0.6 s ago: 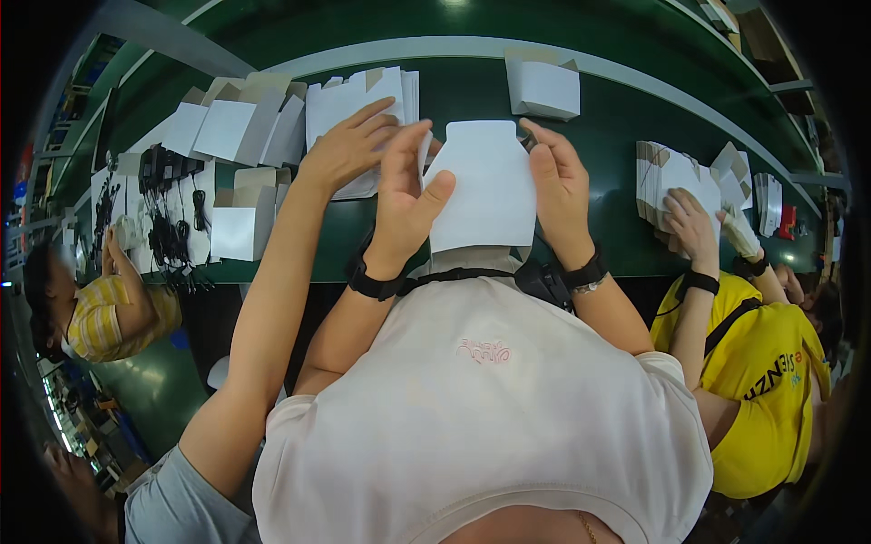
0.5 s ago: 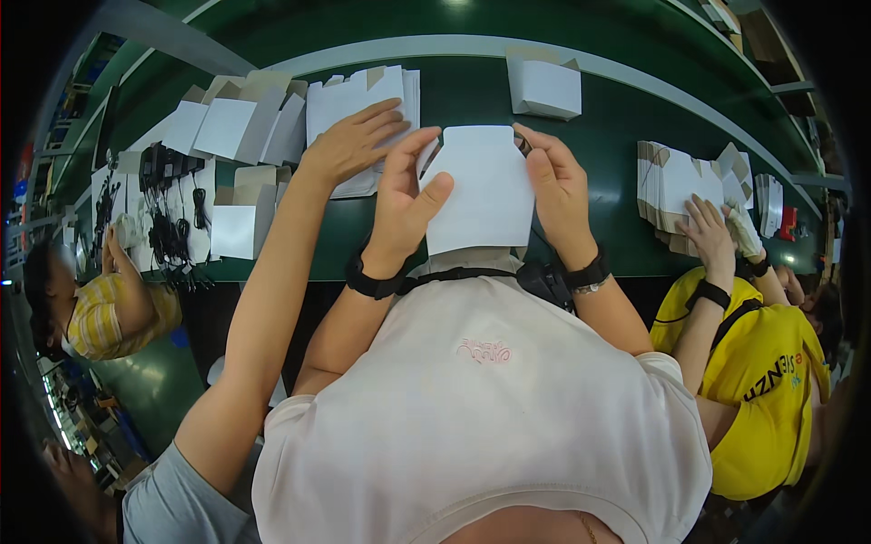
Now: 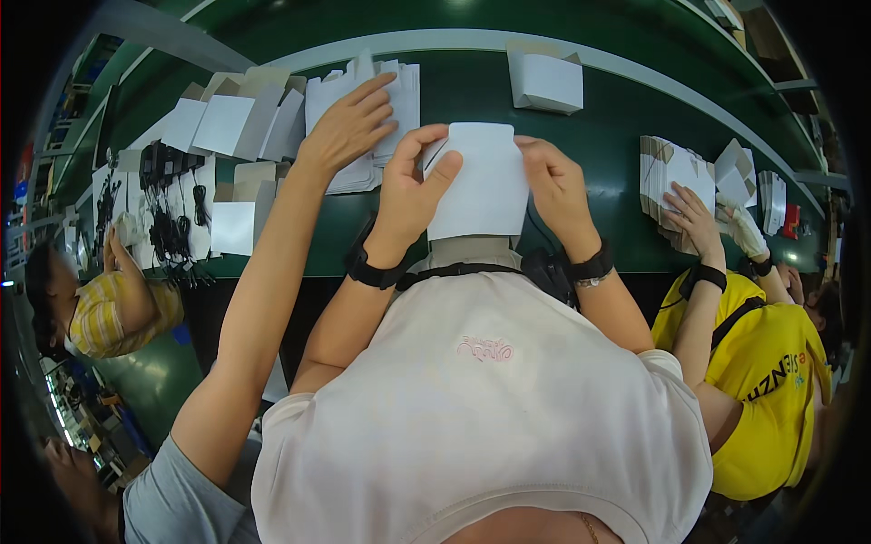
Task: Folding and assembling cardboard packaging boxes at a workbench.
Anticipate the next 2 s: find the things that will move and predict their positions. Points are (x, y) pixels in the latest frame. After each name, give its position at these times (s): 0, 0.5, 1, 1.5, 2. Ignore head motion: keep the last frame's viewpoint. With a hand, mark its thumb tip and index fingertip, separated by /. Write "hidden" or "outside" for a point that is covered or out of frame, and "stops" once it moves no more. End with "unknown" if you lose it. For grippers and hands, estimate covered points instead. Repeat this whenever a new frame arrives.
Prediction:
white cardboard box: (476, 184) (471, 189) (477, 197) (475, 157) (492, 167)
left hand: (458, 163)/(447, 134) (435, 144)/(451, 137) (462, 175)/(460, 180) (458, 137)/(426, 112) (493, 201)/(476, 162)
right hand: (521, 154)/(510, 156) (493, 176)/(493, 167) (519, 165)/(495, 167) (523, 141)/(525, 122) (503, 182)/(499, 155)

